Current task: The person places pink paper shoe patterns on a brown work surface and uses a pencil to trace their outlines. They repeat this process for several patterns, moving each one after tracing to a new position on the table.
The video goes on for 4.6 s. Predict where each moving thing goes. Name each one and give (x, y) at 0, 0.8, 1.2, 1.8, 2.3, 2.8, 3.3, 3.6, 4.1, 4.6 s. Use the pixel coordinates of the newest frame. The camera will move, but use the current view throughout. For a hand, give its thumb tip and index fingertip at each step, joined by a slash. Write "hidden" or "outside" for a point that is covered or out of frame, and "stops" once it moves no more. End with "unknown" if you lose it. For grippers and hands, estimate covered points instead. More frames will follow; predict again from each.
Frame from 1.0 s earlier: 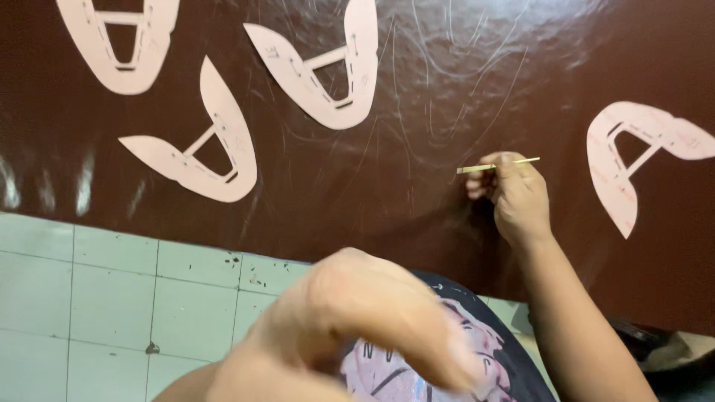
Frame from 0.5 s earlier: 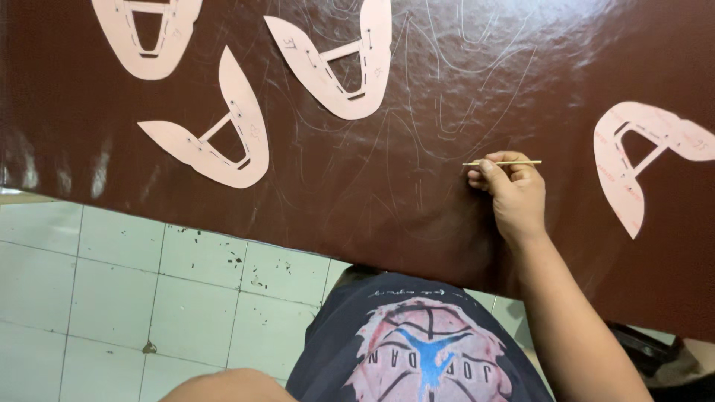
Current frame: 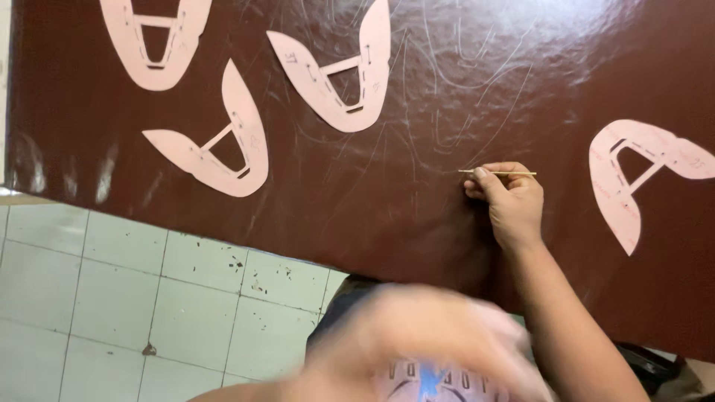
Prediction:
pink paper shoe pattern: (641, 172) (641, 172) (641, 172) (641, 172) (641, 172) (641, 172) (641, 172) (649, 169) (600, 172) (596, 163)
thin gold tracing pencil: (498, 172) (469, 184) (468, 187) (496, 90) (496, 96) (576, 156) (654, 265) (639, 227) (640, 205) (651, 145)
left hand: outside (331, 208)/(323, 216) (330, 209)/(323, 216) (330, 209)/(323, 216) (331, 210)/(324, 216) (330, 209)/(323, 212) (327, 205)/(318, 209) (336, 210)/(327, 205) (455, 281)/(450, 268) (508, 232)/(512, 200)
right hand: (481, 167)/(484, 166) (454, 177)/(460, 175) (452, 179)/(457, 177) (479, 82)/(486, 82) (477, 89)/(485, 90) (585, 148)/(572, 149) (620, 252)/(647, 251) (604, 229)/(634, 217) (631, 214)/(632, 199) (644, 154)/(642, 143)

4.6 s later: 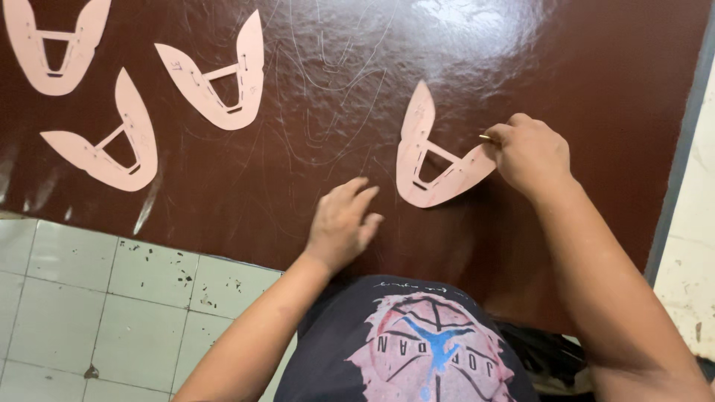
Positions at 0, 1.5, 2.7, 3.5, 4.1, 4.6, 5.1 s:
thin gold tracing pencil: (489, 138) (499, 143) (497, 147) (496, 148) (454, 99) hidden hidden
left hand: (377, 218)/(373, 188) (392, 167)/(387, 122) (393, 169)/(397, 136) (400, 186)/(397, 135) (422, 174)/(401, 137) (438, 186)/(432, 164) (421, 162)/(400, 136)
right hand: (483, 146)/(485, 137) (476, 151)/(489, 131) (477, 154)/(489, 126) (476, 155)/(489, 127) (456, 108)/(451, 105) (387, 152)/(390, 152) (390, 84)/(393, 84)

